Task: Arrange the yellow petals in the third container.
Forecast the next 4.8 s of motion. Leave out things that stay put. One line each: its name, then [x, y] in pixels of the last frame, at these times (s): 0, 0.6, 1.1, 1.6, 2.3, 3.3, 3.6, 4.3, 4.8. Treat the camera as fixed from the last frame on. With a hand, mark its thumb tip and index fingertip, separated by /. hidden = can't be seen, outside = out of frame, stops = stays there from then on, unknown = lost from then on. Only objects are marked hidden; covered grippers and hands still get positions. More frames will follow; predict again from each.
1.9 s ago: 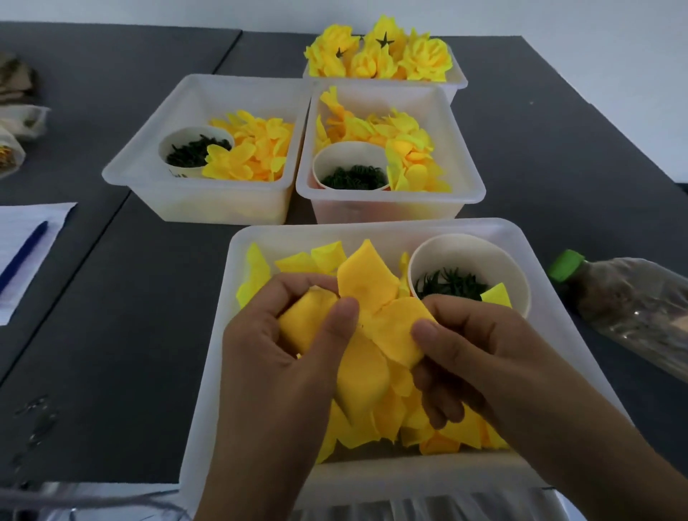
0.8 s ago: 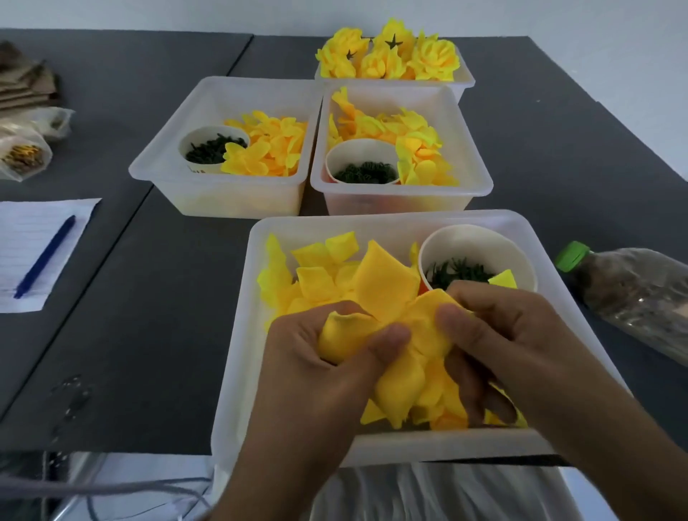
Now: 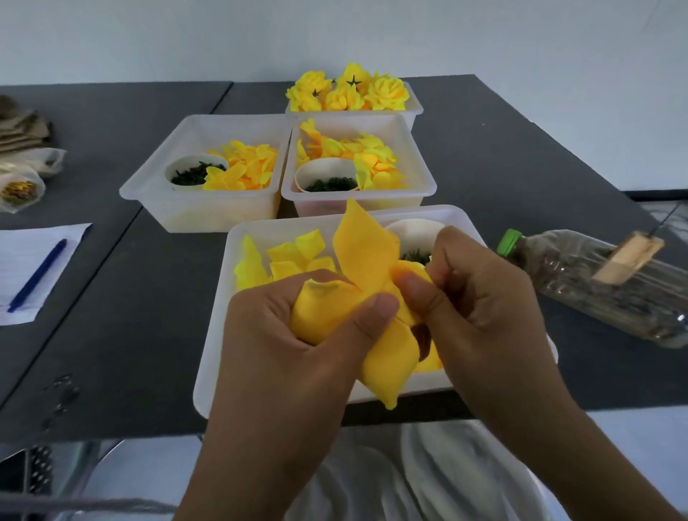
stack of yellow four-lobed fabric petals: [374, 299] [373, 331] [365, 383] [370, 363] [336, 361] [337, 297] [330, 292] [343, 270] [346, 271]
left hand: [392, 298]/[384, 319] [406, 334]/[378, 358] [394, 345]/[390, 333] [390, 312]/[367, 351] [379, 327]/[355, 340] [369, 283]/[356, 284] [360, 275]/[350, 278] [361, 273]/[350, 253] [343, 240]/[341, 258]
right hand: [403, 271]/[429, 302] [445, 285]/[464, 385] [419, 336]/[398, 348] [376, 335]/[412, 387] [385, 310]/[394, 341] [355, 314]/[365, 331] [351, 300]/[358, 323] [356, 241]/[358, 296] [348, 241]/[372, 298]

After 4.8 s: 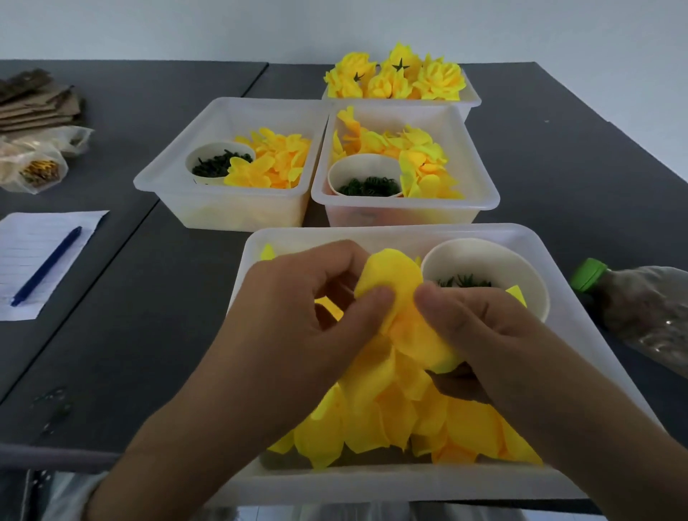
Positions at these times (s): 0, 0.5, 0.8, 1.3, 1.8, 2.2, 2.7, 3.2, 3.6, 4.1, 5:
stack of yellow four-lobed fabric petals: [396, 328] [387, 298] [392, 309] [415, 305] [417, 321] [410, 340] [406, 332] [425, 339] [430, 334] [434, 330] [447, 324]
torn lemon-yellow fabric petal layer: [387, 279] [363, 265] [346, 270] [379, 269] [391, 289] [402, 311] [393, 329] [414, 334] [416, 325] [412, 310] [411, 310]
left hand: [395, 283]/[389, 306] [381, 246]/[384, 266] [340, 245]/[365, 297] [404, 261]/[395, 285] [441, 290]/[357, 337] [455, 312]/[365, 348] [363, 248]/[337, 316] [450, 344]/[383, 343] [412, 294]/[392, 329] [399, 278]/[399, 331] unknown
right hand: [408, 295]/[426, 360] [410, 300]/[430, 352] [433, 335]/[456, 381] [411, 302]/[414, 296] [424, 300]/[441, 293] [433, 313]/[408, 329] [445, 318]/[440, 360] [446, 341]/[446, 361] [426, 329]/[435, 348] [417, 329]/[428, 347] unknown

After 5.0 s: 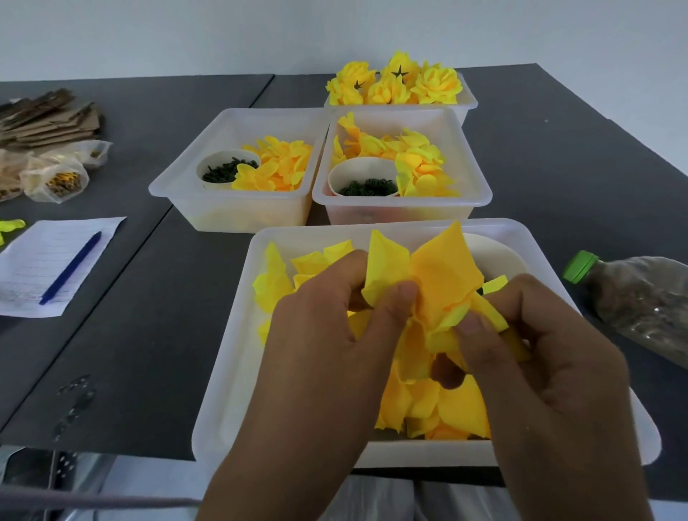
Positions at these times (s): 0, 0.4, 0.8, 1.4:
torn lemon-yellow fabric petal layer: [395, 292] [395, 292] [368, 290] [364, 281]

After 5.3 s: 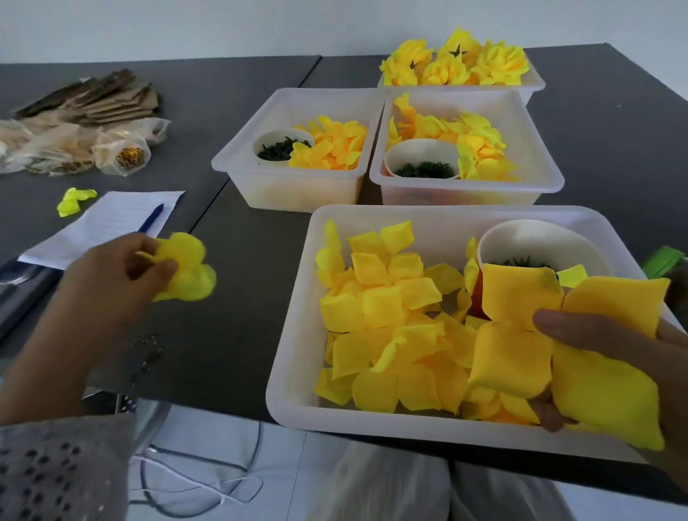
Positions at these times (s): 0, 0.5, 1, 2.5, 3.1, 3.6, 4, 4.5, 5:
stack of yellow four-lobed fabric petals: hidden hidden hidden [484, 291] [474, 305] [524, 312] [503, 329] [502, 343] [489, 329]

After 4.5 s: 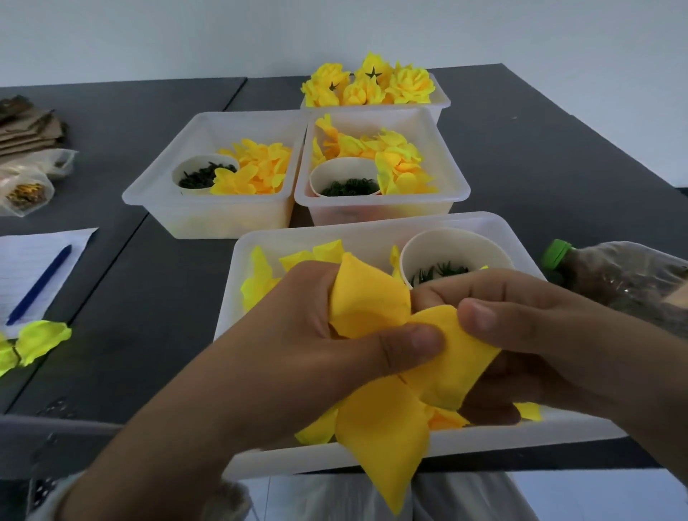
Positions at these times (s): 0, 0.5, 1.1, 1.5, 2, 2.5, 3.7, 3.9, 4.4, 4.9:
stack of yellow four-lobed fabric petals: [396, 363] [389, 349] [380, 291] [392, 334] [402, 372] [401, 355] [380, 353] [375, 379] [376, 410] [385, 434]
left hand: [442, 338]/[429, 356] [421, 323]/[429, 321] [400, 287]/[389, 262] [427, 336]/[428, 327] [430, 350]/[435, 331] [419, 332]/[397, 368] unknown
right hand: [461, 320]/[452, 365] [407, 308]/[461, 327] [458, 289]/[459, 328] [452, 298]/[423, 328] [459, 334]/[458, 372] [422, 315]/[472, 342] [421, 321]/[418, 372] [415, 338]/[460, 420] [424, 349]/[409, 421] [440, 422]/[446, 426]

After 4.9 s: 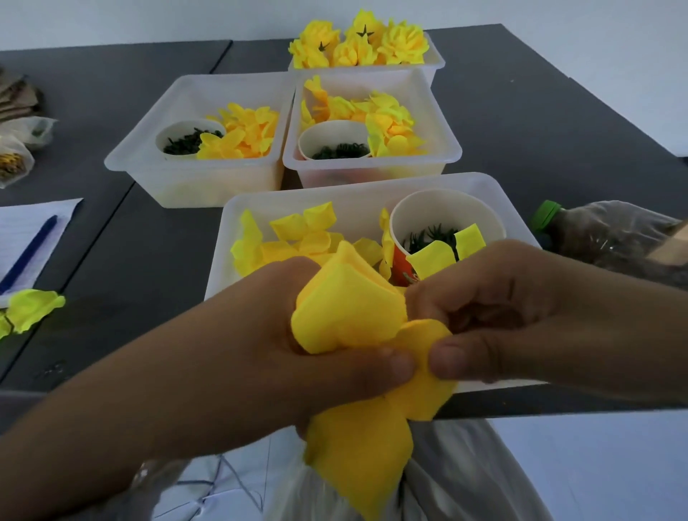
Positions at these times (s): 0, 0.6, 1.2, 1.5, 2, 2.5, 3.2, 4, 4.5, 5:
stack of yellow four-lobed fabric petals: [371, 371] [387, 334] [379, 298] [384, 289] [355, 256] [364, 268] [374, 295] [373, 280] [406, 315] [397, 263]
left hand: [418, 346]/[377, 279] [407, 317]/[386, 328] [398, 277]/[415, 271] [412, 282]/[394, 314] [349, 243]/[357, 236] [369, 260]/[382, 265] [391, 278]/[391, 292] [387, 264]/[379, 186] [427, 284]/[419, 280] [369, 243]/[359, 248]
right hand: [422, 355]/[430, 365] [464, 288]/[438, 326] [441, 290]/[404, 291] [403, 286]/[402, 280] [385, 239]/[368, 246] [393, 246]/[397, 275] [399, 268]/[411, 312] [375, 257]/[394, 281] [412, 252]/[415, 289] [422, 249]/[448, 279]

